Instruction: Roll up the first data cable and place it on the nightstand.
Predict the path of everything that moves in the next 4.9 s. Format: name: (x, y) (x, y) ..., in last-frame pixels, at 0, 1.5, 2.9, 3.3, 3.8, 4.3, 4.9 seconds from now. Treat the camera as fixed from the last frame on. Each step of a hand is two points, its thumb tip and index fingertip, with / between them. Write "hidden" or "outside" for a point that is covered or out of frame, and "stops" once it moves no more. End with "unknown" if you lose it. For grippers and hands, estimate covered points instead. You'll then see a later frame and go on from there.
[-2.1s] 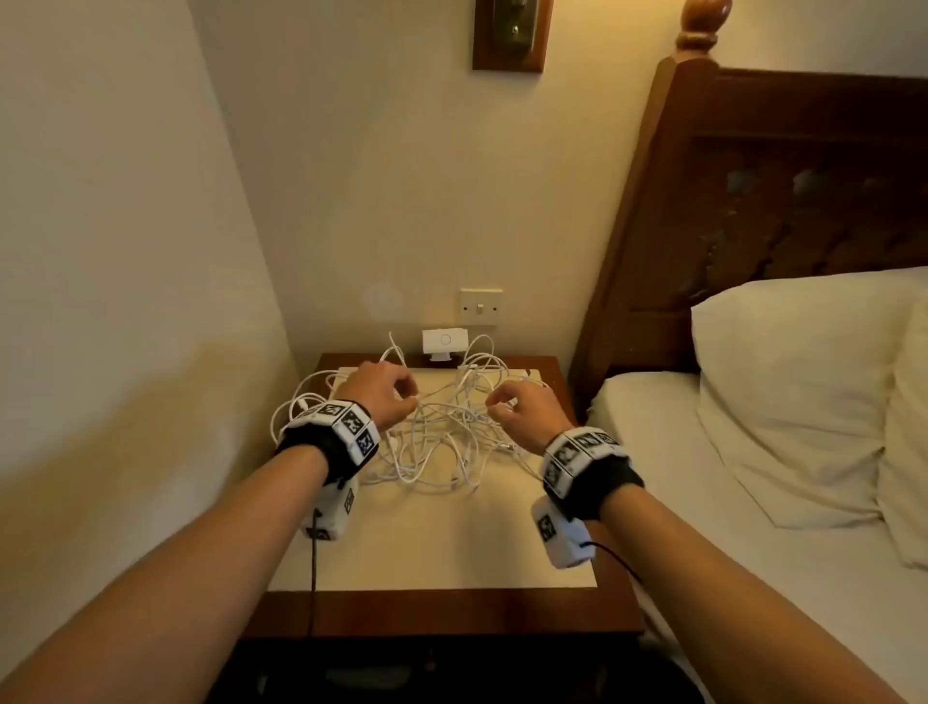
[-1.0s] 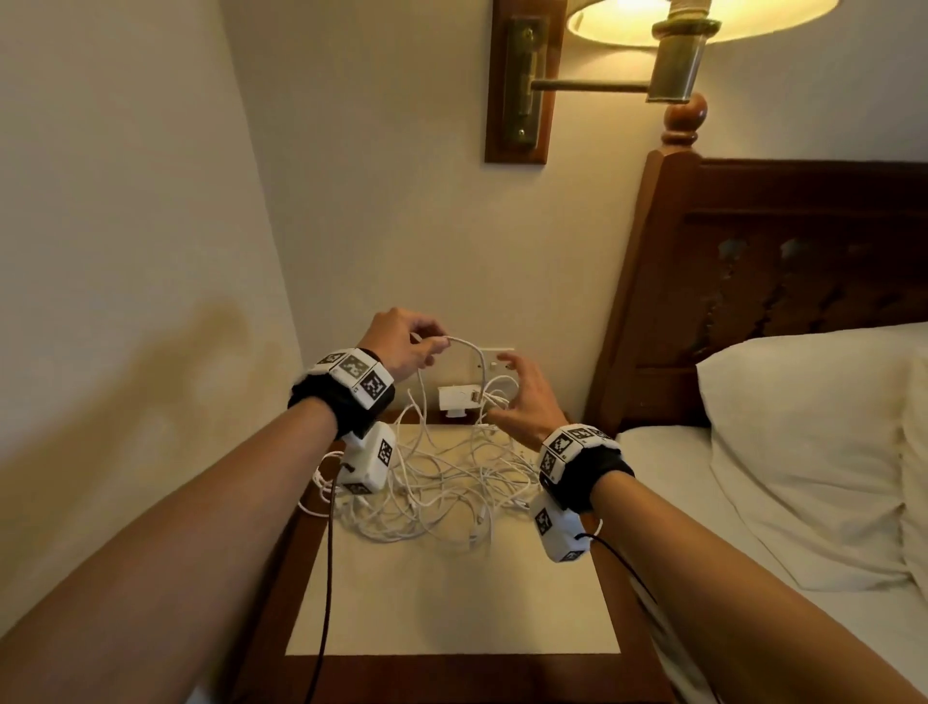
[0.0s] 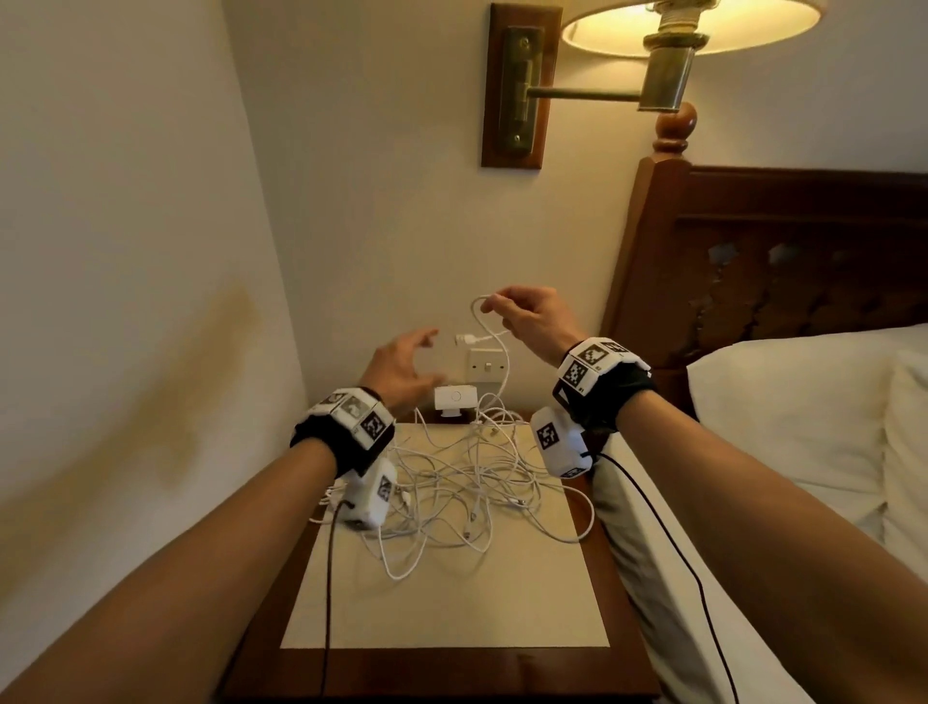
white USB data cable: (493, 334) (451, 276) (475, 317) (491, 304) (478, 275) (496, 316) (467, 307)
left hand: (443, 382)/(437, 333) (412, 297)/(392, 289) (406, 331)/(433, 250) (488, 327)/(468, 338) (451, 266)/(459, 287) (468, 331)/(487, 285) (412, 291)/(413, 304)
right hand: (493, 296)/(484, 310) (492, 284)/(485, 294) (533, 273)/(522, 300) (544, 269)/(531, 300) (525, 285)/(525, 328) (523, 308)/(521, 344) (530, 328)/(517, 351)

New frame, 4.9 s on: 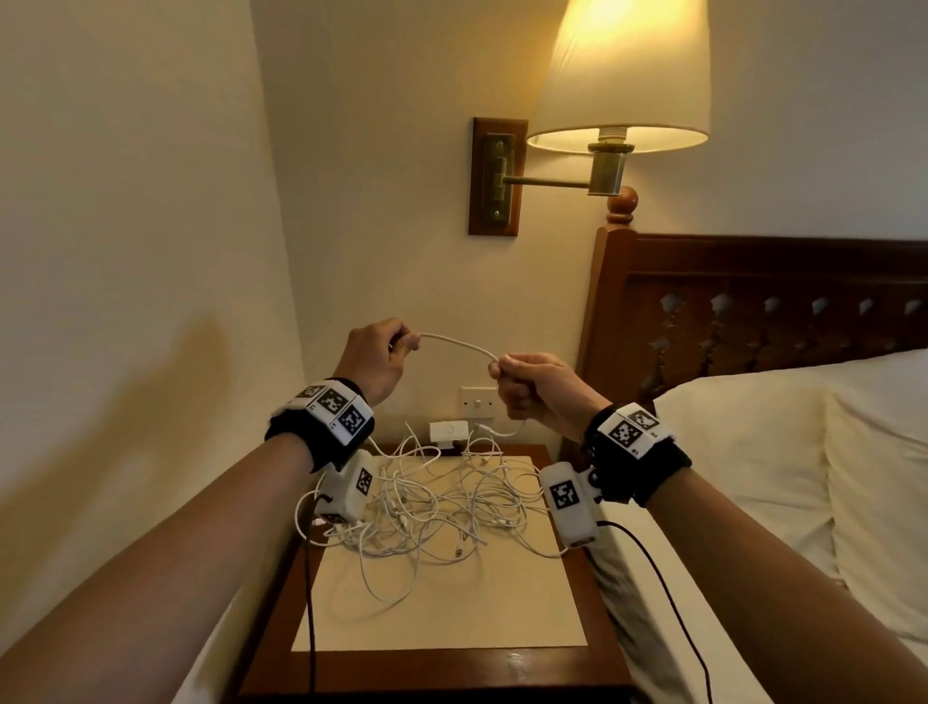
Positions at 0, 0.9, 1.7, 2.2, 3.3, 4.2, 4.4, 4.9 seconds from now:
white USB data cable: (457, 343) (511, 321) (494, 330) (496, 309) (509, 336) (524, 287) (529, 294) (518, 328)
left hand: (414, 332)/(415, 342) (466, 391)/(458, 409) (492, 276)/(472, 292) (446, 289)/(434, 328) (502, 293)/(480, 297) (421, 328)/(419, 355) (476, 347)/(465, 382) (520, 293)/(501, 303)
right hand: (504, 357)/(494, 374) (542, 297)/(522, 310) (508, 285)/(489, 310) (531, 272)/(524, 285) (509, 288)/(496, 320) (567, 241)/(557, 257) (548, 249)/(531, 270) (509, 283)/(485, 317)

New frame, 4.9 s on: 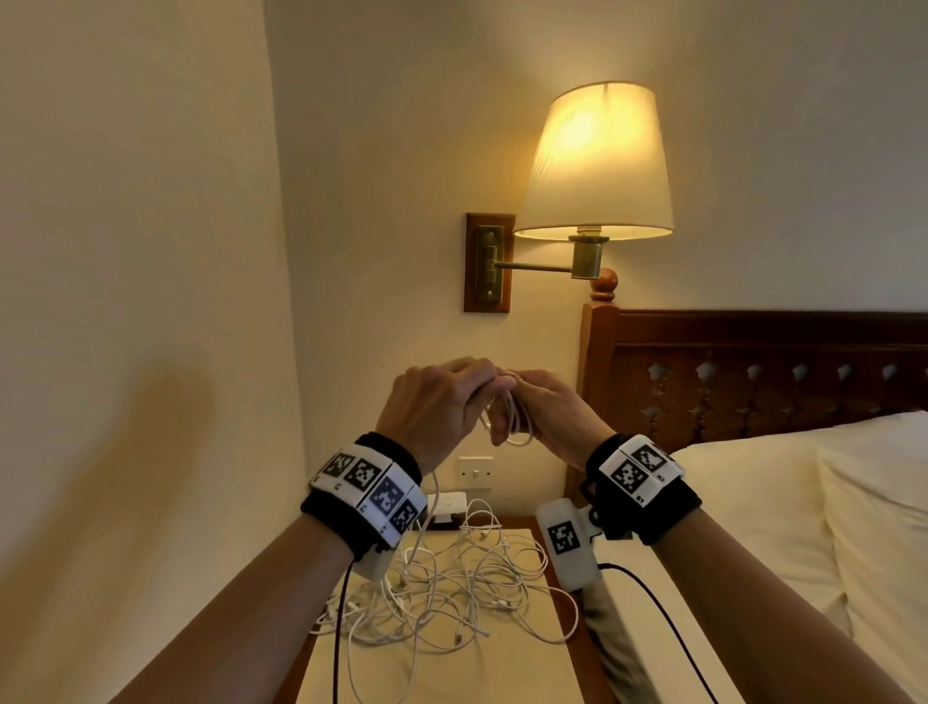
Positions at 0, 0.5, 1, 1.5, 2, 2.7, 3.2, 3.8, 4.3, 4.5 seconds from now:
white USB data cable: (508, 411) (505, 389) (518, 406) (492, 426) (535, 383) (494, 424) (491, 420) (478, 444) (522, 402) (520, 401)
left hand: (508, 381)/(491, 388) (440, 382)/(428, 415) (531, 451)/(497, 476) (497, 368)/(464, 385) (431, 437)/(427, 464) (499, 370)/(471, 371) (481, 362)/(478, 408) (480, 364)/(497, 399) (404, 419)/(389, 445) (429, 468)/(413, 499)
right hand: (499, 369)/(478, 399) (535, 338)/(524, 357) (506, 361)/(491, 383) (505, 376)/(479, 396) (559, 335)/(543, 351) (505, 375)/(485, 403) (500, 363)/(500, 396) (491, 372)/(492, 401) (550, 357)/(543, 375) (541, 356)/(528, 378)

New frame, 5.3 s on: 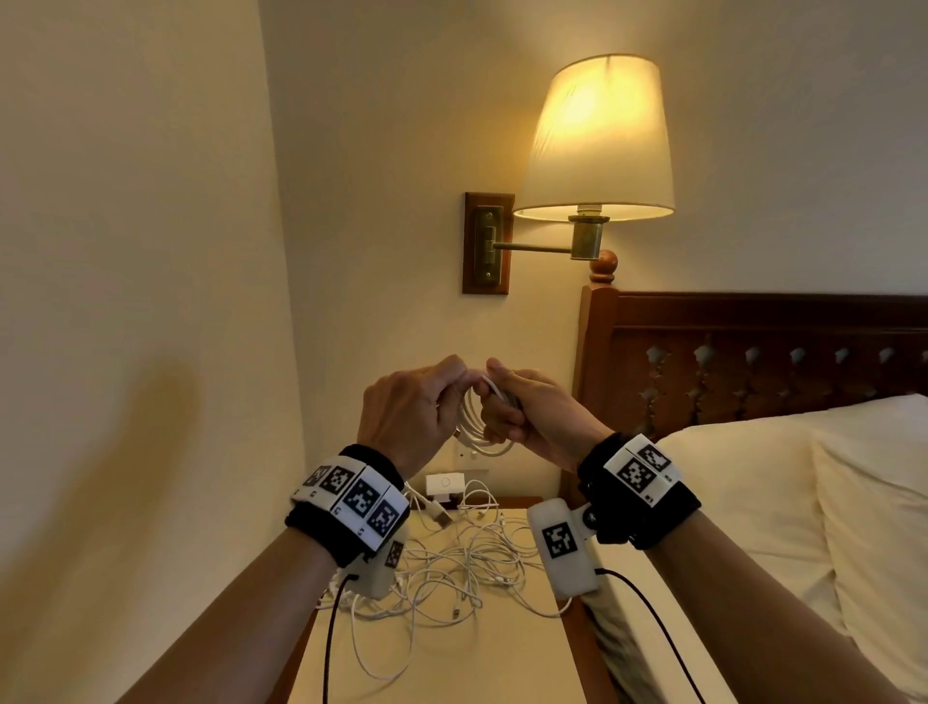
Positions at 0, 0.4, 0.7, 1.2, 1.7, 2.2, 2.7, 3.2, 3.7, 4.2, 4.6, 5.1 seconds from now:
white USB data cable: (481, 418) (508, 389) (502, 390) (478, 400) (485, 367) (486, 346) (479, 370) (476, 399) (445, 393) (452, 389) (449, 375) (450, 373)
left hand: (474, 373)/(462, 384) (418, 394)/(423, 416) (417, 418)/(422, 418) (448, 376)/(466, 374) (472, 374)/(462, 389) (463, 463)/(453, 489) (460, 325)/(478, 350) (466, 339)/(479, 379) (428, 348)/(430, 387) (430, 345)/(454, 377) (418, 339)/(444, 357) (417, 339)/(441, 349)
right hand: (494, 361)/(480, 394) (529, 342)/(532, 366) (523, 347)/(521, 371) (496, 353)/(488, 376) (506, 320)/(489, 347) (509, 294)/(494, 317) (491, 318)/(479, 348) (475, 343)/(471, 368) (498, 367)/(495, 372) (452, 399)/(475, 386) (464, 382)/(474, 368) (446, 437)/(470, 399)

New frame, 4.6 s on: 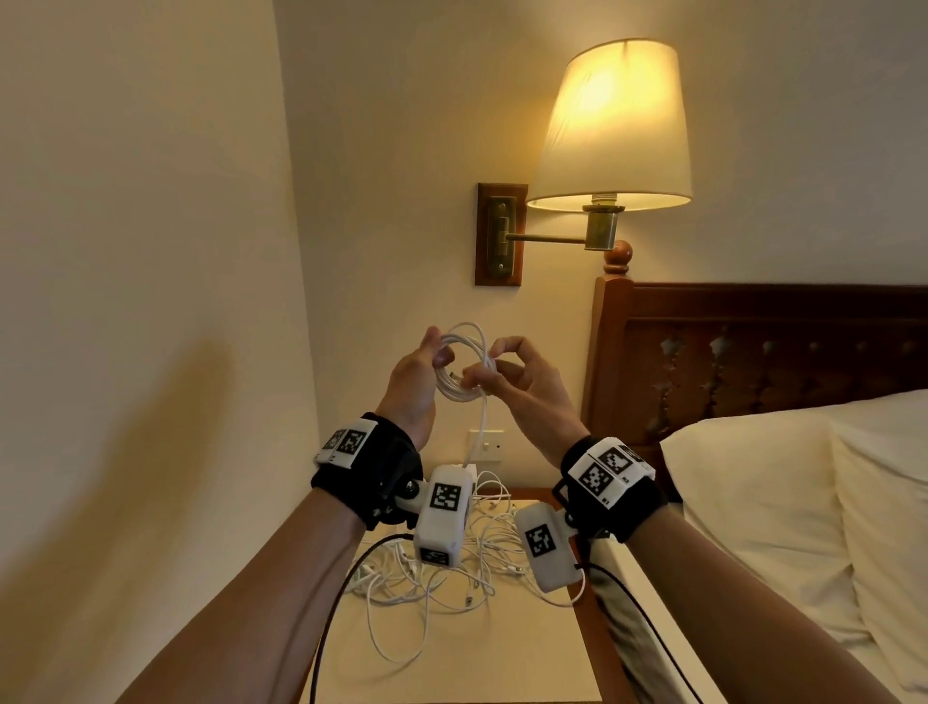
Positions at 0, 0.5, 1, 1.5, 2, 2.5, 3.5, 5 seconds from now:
white USB data cable: (464, 364) (465, 363) (453, 363) (459, 360) (471, 363) (467, 366) (485, 364) (495, 375)
left hand: (433, 329)/(459, 347) (432, 329)/(456, 339) (417, 336)/(440, 350) (427, 330)/(455, 354) (439, 338)/(448, 338) (435, 327)/(461, 345) (484, 366)/(467, 333) (467, 407)/(488, 400)
right hand: (479, 372)/(489, 357) (461, 426)/(485, 388) (477, 419)/(461, 398) (539, 345)/(521, 349) (508, 378)/(501, 386) (500, 379)/(488, 384) (500, 353)/(482, 360) (518, 367)/(496, 367)

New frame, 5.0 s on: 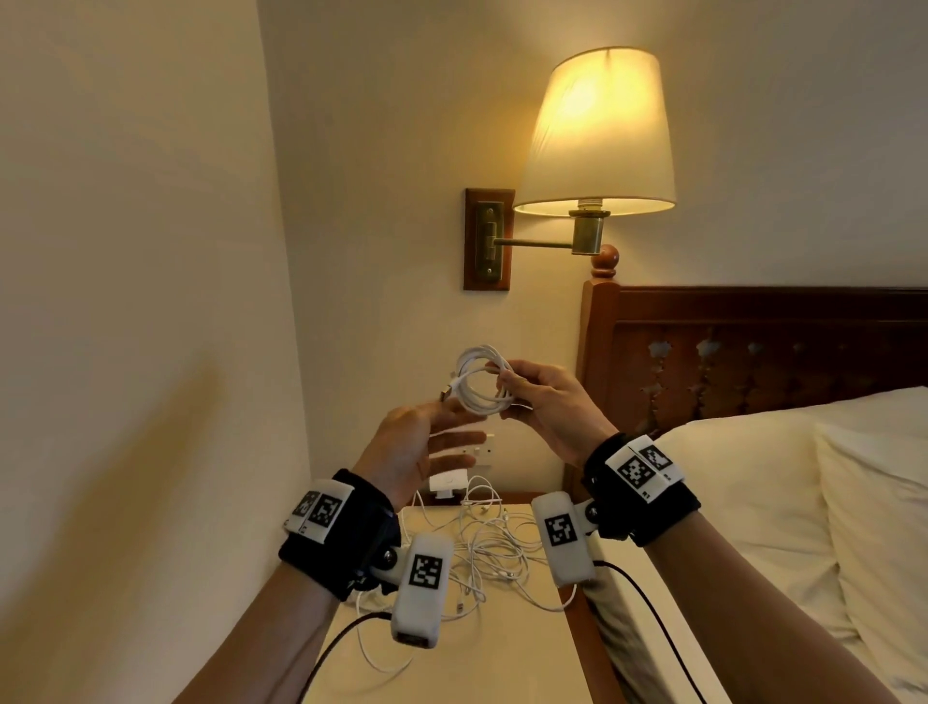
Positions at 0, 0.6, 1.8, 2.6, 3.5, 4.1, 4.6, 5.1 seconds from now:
white USB data cable: (481, 380) (468, 378) (478, 395) (471, 385) (467, 385) (465, 397) (463, 401) (461, 407)
left hand: (453, 413)/(474, 405) (450, 380)/(467, 389) (456, 370)/(471, 394) (443, 360)/(458, 388) (439, 359)/(452, 390) (451, 376)/(448, 399) (432, 369)/(447, 389) (444, 389)/(437, 391)
right hand: (504, 372)/(482, 372) (483, 384)/(475, 387) (486, 378)/(479, 355) (496, 391)/(485, 390) (494, 372)/(508, 350) (484, 389)/(487, 374) (482, 400)/(476, 374) (484, 400)/(475, 393)

